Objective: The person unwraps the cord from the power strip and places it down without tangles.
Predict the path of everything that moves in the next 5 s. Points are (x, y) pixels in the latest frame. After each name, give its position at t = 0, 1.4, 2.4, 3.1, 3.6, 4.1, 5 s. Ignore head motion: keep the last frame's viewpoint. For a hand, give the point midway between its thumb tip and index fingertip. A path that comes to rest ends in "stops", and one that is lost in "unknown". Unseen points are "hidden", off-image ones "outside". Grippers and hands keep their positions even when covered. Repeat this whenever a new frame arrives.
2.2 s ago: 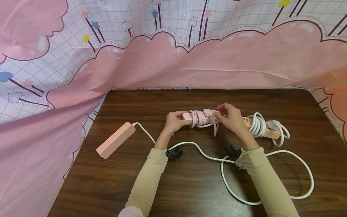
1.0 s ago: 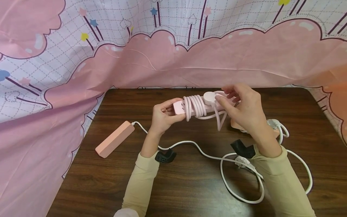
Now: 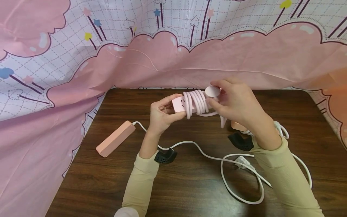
pink power strip with cord: (202, 101) (205, 108) (199, 100) (198, 100) (202, 107) (196, 101) (196, 101)
left hand: (185, 105) (188, 110) (182, 106) (176, 106) (179, 109) (177, 107) (175, 107)
right hand: (212, 93) (214, 105) (220, 103) (238, 98) (267, 68) (293, 89) (260, 89)

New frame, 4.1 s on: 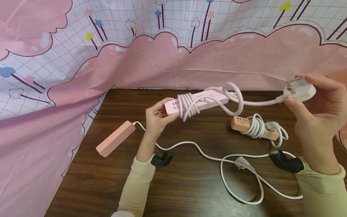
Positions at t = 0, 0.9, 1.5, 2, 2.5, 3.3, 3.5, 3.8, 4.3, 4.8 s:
pink power strip with cord: (197, 101) (197, 101) (200, 105) (194, 103) (190, 100) (191, 97) (193, 97) (194, 97) (198, 99) (199, 100)
left hand: (178, 107) (175, 107) (178, 109) (174, 108) (169, 105) (172, 103) (173, 104) (173, 104) (177, 105) (177, 106)
right hand: (293, 89) (259, 90) (321, 37) unknown

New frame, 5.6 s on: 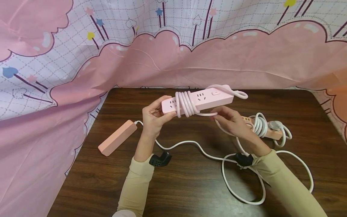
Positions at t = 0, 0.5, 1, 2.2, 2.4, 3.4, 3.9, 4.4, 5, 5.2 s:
pink power strip with cord: (198, 100) (200, 103) (201, 108) (192, 99) (194, 102) (187, 101) (177, 93) stops
left hand: (176, 106) (177, 107) (179, 110) (170, 105) (172, 106) (168, 105) (159, 99) stops
right hand: (214, 116) (232, 102) (249, 88) (235, 107) (244, 91) (313, 106) (295, 133) (274, 153) (271, 165) (268, 166)

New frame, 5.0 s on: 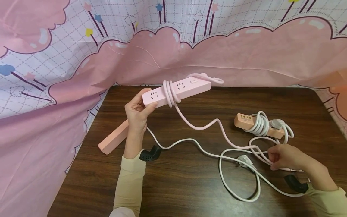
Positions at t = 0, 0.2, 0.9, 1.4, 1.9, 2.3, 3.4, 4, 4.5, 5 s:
pink power strip with cord: (177, 90) (178, 91) (184, 92) (186, 94) (186, 97) (188, 99) (187, 98) (188, 103) (184, 95) (180, 91)
left hand: (157, 97) (157, 96) (164, 97) (165, 98) (164, 99) (166, 101) (163, 100) (166, 103) (165, 98) (159, 96)
right hand: (272, 165) (269, 165) (234, 138) (209, 135) (213, 128) (238, 105) (235, 106) (276, 82) (260, 109) (240, 122)

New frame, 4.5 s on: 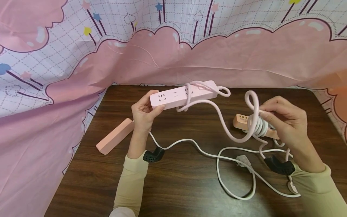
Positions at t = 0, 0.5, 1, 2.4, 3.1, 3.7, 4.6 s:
pink power strip with cord: (184, 95) (180, 92) (174, 90) (179, 90) (184, 94) (189, 103) (167, 86)
left hand: (165, 99) (159, 96) (154, 95) (157, 95) (159, 98) (165, 102) (151, 93)
right hand: (260, 111) (239, 123) (236, 134) (216, 129) (238, 107) (253, 94) (279, 136)

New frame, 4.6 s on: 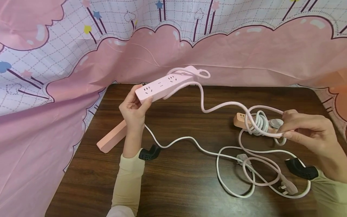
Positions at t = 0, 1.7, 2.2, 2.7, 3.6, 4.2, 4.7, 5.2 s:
pink power strip with cord: (167, 84) (133, 107) (101, 114) (106, 133) (115, 146) (120, 153) (127, 156) (131, 156)
left hand: (151, 91) (114, 108) (84, 117) (91, 133) (100, 146) (105, 156) (113, 161) (116, 159)
right hand: (280, 134) (322, 106) unknown

